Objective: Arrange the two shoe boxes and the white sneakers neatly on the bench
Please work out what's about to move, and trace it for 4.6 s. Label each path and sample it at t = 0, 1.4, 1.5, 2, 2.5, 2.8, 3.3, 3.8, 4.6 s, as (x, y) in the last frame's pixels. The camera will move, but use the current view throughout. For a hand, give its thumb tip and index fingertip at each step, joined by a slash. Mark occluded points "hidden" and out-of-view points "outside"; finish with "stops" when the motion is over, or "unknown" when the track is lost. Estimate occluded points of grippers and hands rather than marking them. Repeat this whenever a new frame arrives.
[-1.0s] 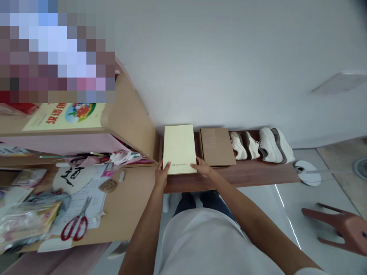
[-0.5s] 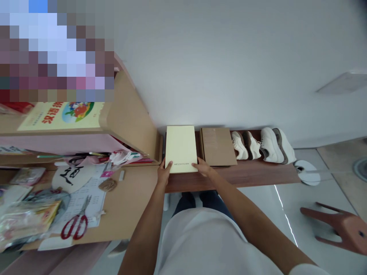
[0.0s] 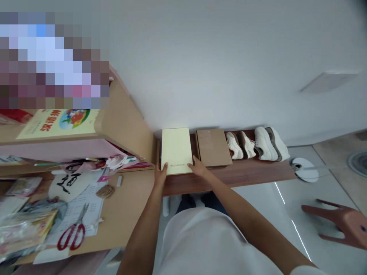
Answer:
brown balabala shoe box: (213, 147) (209, 143) (208, 143) (210, 144) (213, 145) (215, 144) (211, 144) (207, 145) (206, 145)
left hand: (167, 163)/(160, 159) (206, 154)/(198, 151) (207, 155)/(200, 153) (213, 159)/(203, 153) (202, 159)/(199, 157) (206, 161)/(206, 162) (205, 159)/(199, 159) (204, 158)/(198, 158) unknown
right hand: (187, 164)/(189, 155) (223, 154)/(221, 150) (221, 155)/(218, 151) unknown

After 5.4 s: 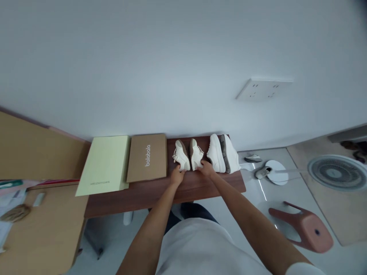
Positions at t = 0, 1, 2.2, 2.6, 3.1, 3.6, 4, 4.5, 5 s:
left hand: (184, 171)/(182, 167) (181, 166)/(183, 165) (214, 173)/(209, 165) (217, 170)/(215, 167) (217, 170)/(218, 169) (219, 168)/(219, 167) (220, 168)/(220, 167) (172, 192)/(174, 188) (88, 193)/(82, 189)

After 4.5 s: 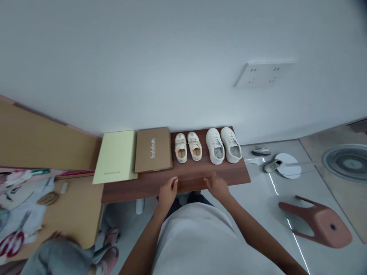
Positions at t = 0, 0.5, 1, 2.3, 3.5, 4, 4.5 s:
brown balabala shoe box: (154, 149) (154, 149) (154, 149) (146, 159) (149, 153) stops
left hand: (176, 181)/(177, 177) (103, 181)/(98, 178) (88, 181)/(98, 176) (156, 188)/(152, 171) (178, 157)/(179, 157) (224, 158)/(221, 157) (216, 156)/(216, 159)
right hand: (207, 180)/(209, 172) (142, 190)/(144, 183) unknown

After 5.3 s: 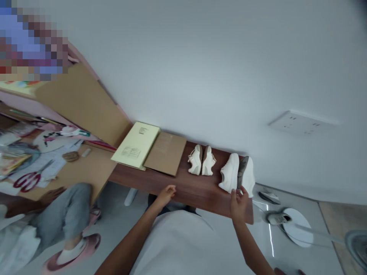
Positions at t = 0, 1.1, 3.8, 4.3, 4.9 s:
pale yellow shoe box: (137, 144) (137, 144) (123, 138) (127, 142) (140, 147)
left hand: (176, 188)/(176, 189) (110, 151)/(112, 149) (114, 152)/(116, 149) (118, 155)/(120, 150) (127, 155)/(131, 159)
right hand: (233, 191)/(239, 186) (136, 168)/(147, 154) unknown

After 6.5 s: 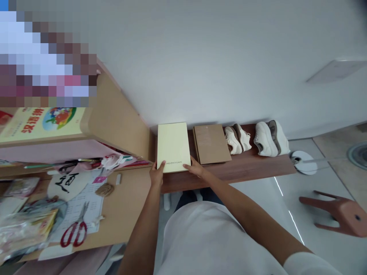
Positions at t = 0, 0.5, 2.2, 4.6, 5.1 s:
left hand: (165, 161)/(161, 159) (165, 162)/(160, 160) (200, 150)/(196, 147) unknown
right hand: (182, 166)/(184, 156) (183, 166)/(187, 155) (223, 146)/(226, 140) (224, 153)/(222, 146) (221, 153)/(219, 148)

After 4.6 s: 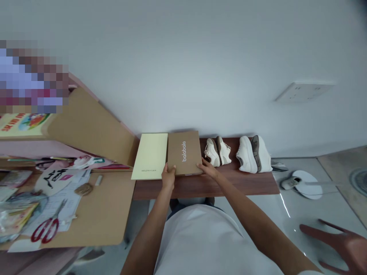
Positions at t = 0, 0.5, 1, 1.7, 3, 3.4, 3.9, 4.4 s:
right hand: (196, 164)/(199, 158) (197, 164)/(198, 160) (202, 163)/(203, 159) (225, 164)/(226, 156) (223, 163)/(222, 159) (235, 157)/(235, 156) (264, 162)/(267, 159) (263, 168)/(263, 164)

